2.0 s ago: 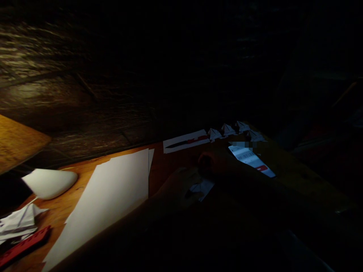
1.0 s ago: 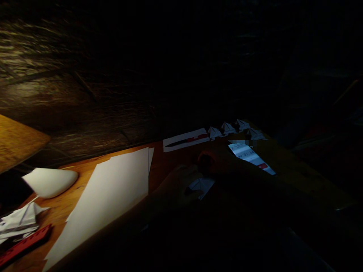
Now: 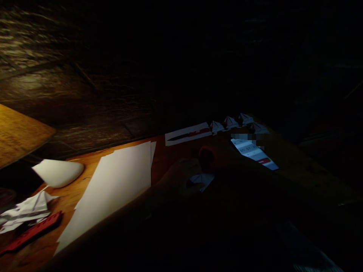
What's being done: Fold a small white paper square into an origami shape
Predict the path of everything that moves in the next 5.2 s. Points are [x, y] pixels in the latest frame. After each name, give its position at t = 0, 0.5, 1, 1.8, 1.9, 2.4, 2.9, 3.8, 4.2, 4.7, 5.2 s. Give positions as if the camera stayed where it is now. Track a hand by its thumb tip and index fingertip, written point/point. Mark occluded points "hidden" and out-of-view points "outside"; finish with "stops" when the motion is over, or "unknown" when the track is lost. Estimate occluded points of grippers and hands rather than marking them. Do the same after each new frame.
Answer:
left hand: [202, 185]/[204, 176] [202, 184]/[203, 175] [202, 185]/[202, 171] [202, 185]/[202, 169] [202, 186]/[203, 169] [201, 185]/[202, 168] [201, 185]/[202, 169] [202, 186]/[206, 175] [202, 187]/[205, 175] [201, 188]/[207, 176] [202, 189]/[206, 178]
right hand: [205, 167]/[201, 158] [204, 167]/[201, 158] [204, 167]/[200, 158] [199, 170]/[201, 158] [199, 170]/[200, 158] [198, 173]/[199, 158] [198, 172]/[199, 158] [209, 164]/[200, 157] [208, 164]/[201, 157] [203, 165]/[201, 156] [204, 166]/[200, 160]

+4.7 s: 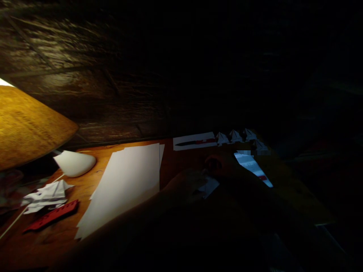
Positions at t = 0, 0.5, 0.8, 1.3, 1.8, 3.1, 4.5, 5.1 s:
small white folded origami paper: [208, 186] [210, 186] [209, 186] [208, 186] [208, 186] [205, 188] [203, 175] [203, 171]
left hand: [204, 195]/[210, 185] [205, 195]/[209, 186] [205, 195]/[208, 186] [206, 200]/[209, 186] [206, 195]/[207, 182] [203, 190]/[207, 186] [201, 179]/[199, 162] [196, 174]/[194, 170]
right hand: [207, 174]/[206, 164] [209, 175]/[205, 168] [208, 174]/[204, 169] [207, 175]/[204, 170] [208, 171]/[204, 168] [212, 183]/[203, 169] [207, 166]/[207, 164] [206, 177]/[200, 171]

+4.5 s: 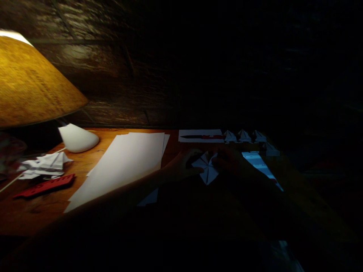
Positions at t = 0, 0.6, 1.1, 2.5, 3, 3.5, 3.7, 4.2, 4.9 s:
small white folded origami paper: [206, 168] [207, 164] [204, 158] [209, 176] stops
left hand: [204, 171]/[203, 155] [199, 165]/[198, 161] [202, 166]/[199, 148] [203, 178]/[211, 175] [201, 177]/[210, 174] [202, 178]/[211, 175] [201, 177]/[212, 174] [201, 178]/[211, 174] [200, 178]/[213, 172]
right hand: [212, 159]/[212, 157] [209, 171]/[204, 164] [209, 163]/[207, 160] [214, 163]/[215, 159] [217, 165]/[212, 165] [217, 167]/[213, 166] [217, 168]/[215, 168] [218, 169]/[217, 172] [217, 168]/[213, 166]

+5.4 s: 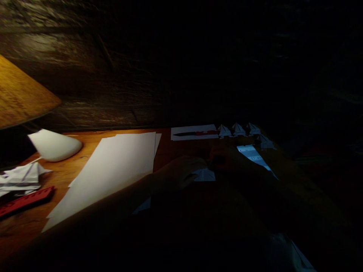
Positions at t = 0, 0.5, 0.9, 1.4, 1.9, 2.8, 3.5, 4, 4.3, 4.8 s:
right hand: [212, 165]/[210, 164] [212, 165]/[209, 165] [215, 166]/[214, 168] [216, 167]/[213, 169] [217, 166]/[213, 168] [214, 164]/[210, 162] [216, 165]/[209, 165] [222, 165]/[214, 168] [222, 165]/[215, 168] [224, 164]/[216, 167]

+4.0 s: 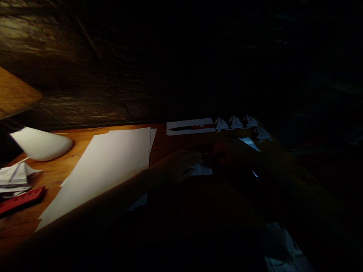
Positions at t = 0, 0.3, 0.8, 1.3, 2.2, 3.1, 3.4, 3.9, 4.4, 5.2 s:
left hand: [193, 170]/[207, 164] [194, 170]/[203, 167] [193, 170]/[203, 167] [194, 169]/[205, 166] [192, 170]/[198, 168] [193, 169]/[203, 166] [192, 170]/[204, 166] [190, 169]/[206, 164] [190, 168]/[204, 164] [187, 170]/[202, 163]
right hand: [219, 158]/[211, 162] [219, 159]/[212, 163] [221, 158]/[213, 161] [213, 151]/[207, 151] [210, 160]/[208, 159] [213, 159]/[206, 157] stops

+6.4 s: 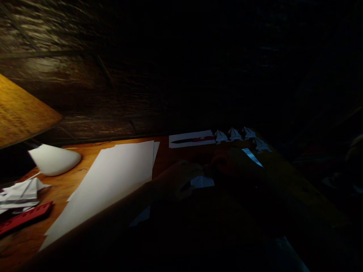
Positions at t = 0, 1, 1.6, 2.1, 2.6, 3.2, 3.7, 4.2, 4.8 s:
left hand: [191, 188]/[208, 175] [189, 187]/[210, 180] [189, 189]/[212, 181] [188, 189]/[214, 180] [186, 188]/[212, 179] [190, 193]/[211, 182] stops
right hand: [218, 164]/[211, 166] [212, 166]/[207, 168] [209, 165]/[206, 167] [208, 165]/[206, 166] [206, 164]/[205, 166] stops

